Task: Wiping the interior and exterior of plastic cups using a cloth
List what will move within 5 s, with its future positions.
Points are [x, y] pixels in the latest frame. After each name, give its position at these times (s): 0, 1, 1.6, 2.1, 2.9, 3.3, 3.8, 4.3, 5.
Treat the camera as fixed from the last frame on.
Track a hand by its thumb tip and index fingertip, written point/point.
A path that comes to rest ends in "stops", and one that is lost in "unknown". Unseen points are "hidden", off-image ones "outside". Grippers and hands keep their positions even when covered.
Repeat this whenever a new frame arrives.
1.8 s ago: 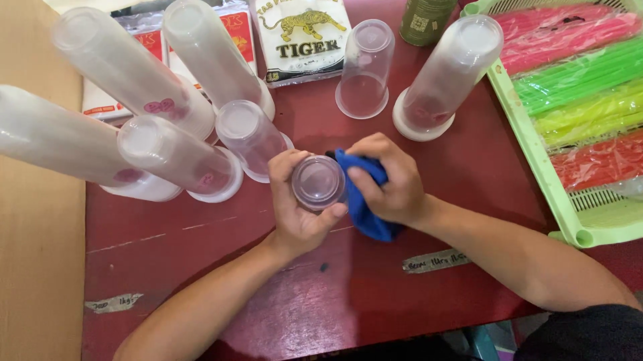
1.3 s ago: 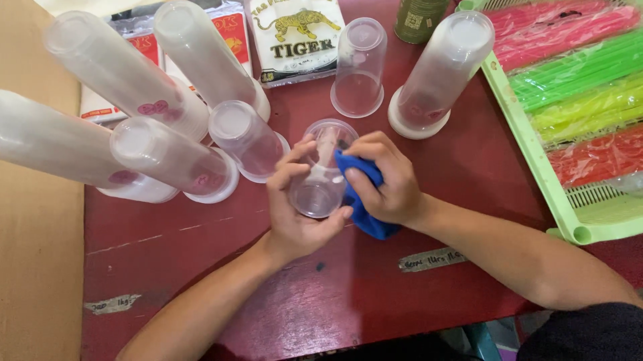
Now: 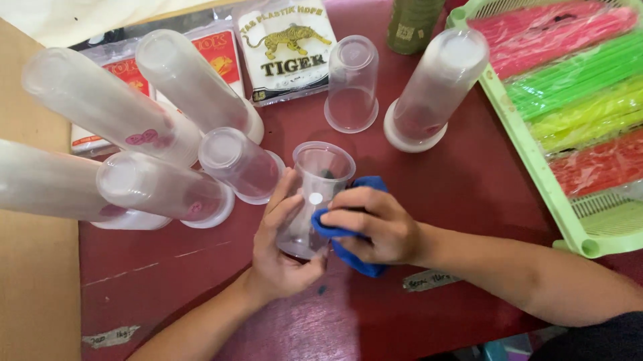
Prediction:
clear plastic cup: [312, 201] [319, 194] [310, 188] [316, 193] [318, 188] [319, 190] [316, 192] [315, 190] [318, 187]
blue cloth: [356, 229] [363, 220] [359, 221] [363, 214] [359, 214] [364, 216] [362, 222] [358, 236] [368, 212]
left hand: [333, 242]/[298, 194] [336, 245]/[309, 190] [334, 234]/[288, 180] [337, 242]/[295, 176] [333, 236]/[299, 183] [325, 237]/[306, 184] [327, 235]/[297, 193] [319, 234]/[297, 191] [328, 232]/[304, 184]
right hand: [333, 235]/[322, 219] [338, 186]/[328, 172] [340, 186]/[334, 169] [335, 198]/[328, 183] [331, 252]/[310, 246] [334, 202]/[325, 185] [332, 209]/[326, 193] [326, 225]/[316, 211] [345, 175]/[341, 157]

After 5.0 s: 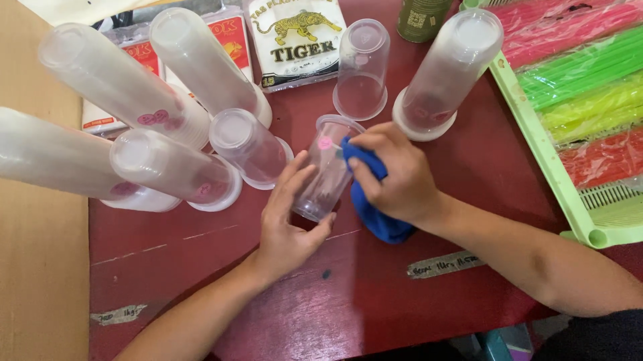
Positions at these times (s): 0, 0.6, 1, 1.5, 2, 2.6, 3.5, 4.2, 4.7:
blue cloth: [376, 195] [376, 190] [375, 192] [371, 196] [365, 201] [366, 192] [365, 202] [370, 199] [367, 206]
left hand: [335, 215]/[313, 166] [330, 216]/[310, 170] [329, 215]/[310, 172] [327, 213]/[303, 172] [322, 217]/[304, 169] [334, 215]/[301, 165] [338, 218]/[310, 175] [338, 220]/[313, 176] [322, 216]/[303, 177]
right hand: [353, 158]/[350, 140] [350, 154]/[345, 136] [349, 159]/[345, 142] [346, 164]/[340, 151] [344, 168]/[339, 155] [349, 153]/[349, 140] [338, 177]/[333, 165] [336, 186]/[330, 168] [332, 198]/[323, 183]

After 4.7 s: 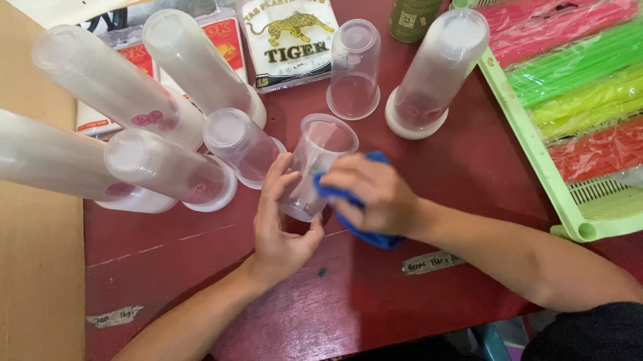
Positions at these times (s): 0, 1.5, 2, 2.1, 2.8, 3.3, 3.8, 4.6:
clear plastic cup: [316, 168] [319, 169] [323, 171] [325, 170] [322, 169] [325, 170] [312, 178] [313, 185]
blue cloth: [362, 204] [361, 194] [368, 193] [365, 200] [357, 208] [358, 209] [358, 219] [369, 221]
left hand: [318, 214]/[298, 175] [329, 214]/[305, 173] [329, 217]/[308, 168] [327, 213]/[303, 168] [332, 211]/[295, 158] [327, 212]/[301, 162] [336, 214]/[292, 176] [346, 211]/[310, 157]
right hand: [327, 196]/[318, 181] [326, 182]/[323, 166] [348, 166]/[342, 149] [331, 201]/[319, 192] [331, 188]/[324, 175] [322, 203]/[310, 194] [326, 206]/[318, 195] [349, 190]/[342, 172]

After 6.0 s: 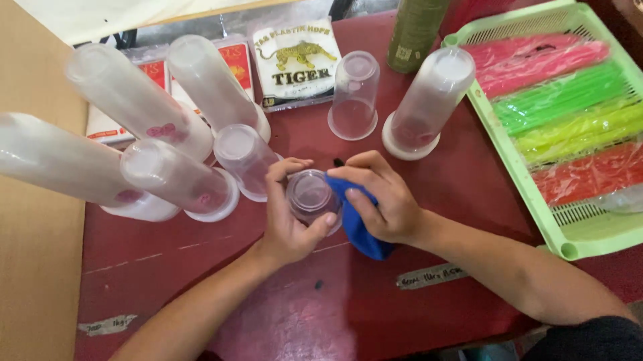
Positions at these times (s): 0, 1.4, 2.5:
clear plastic cup: [312, 199] [326, 192] [330, 163]
blue cloth: [361, 218] [383, 214] [379, 209]
left hand: [334, 215]/[300, 166] [354, 219]/[302, 154] [333, 193]/[303, 146]
right hand: [352, 190]/[332, 170] [346, 200]/[329, 166] [347, 173]/[347, 140]

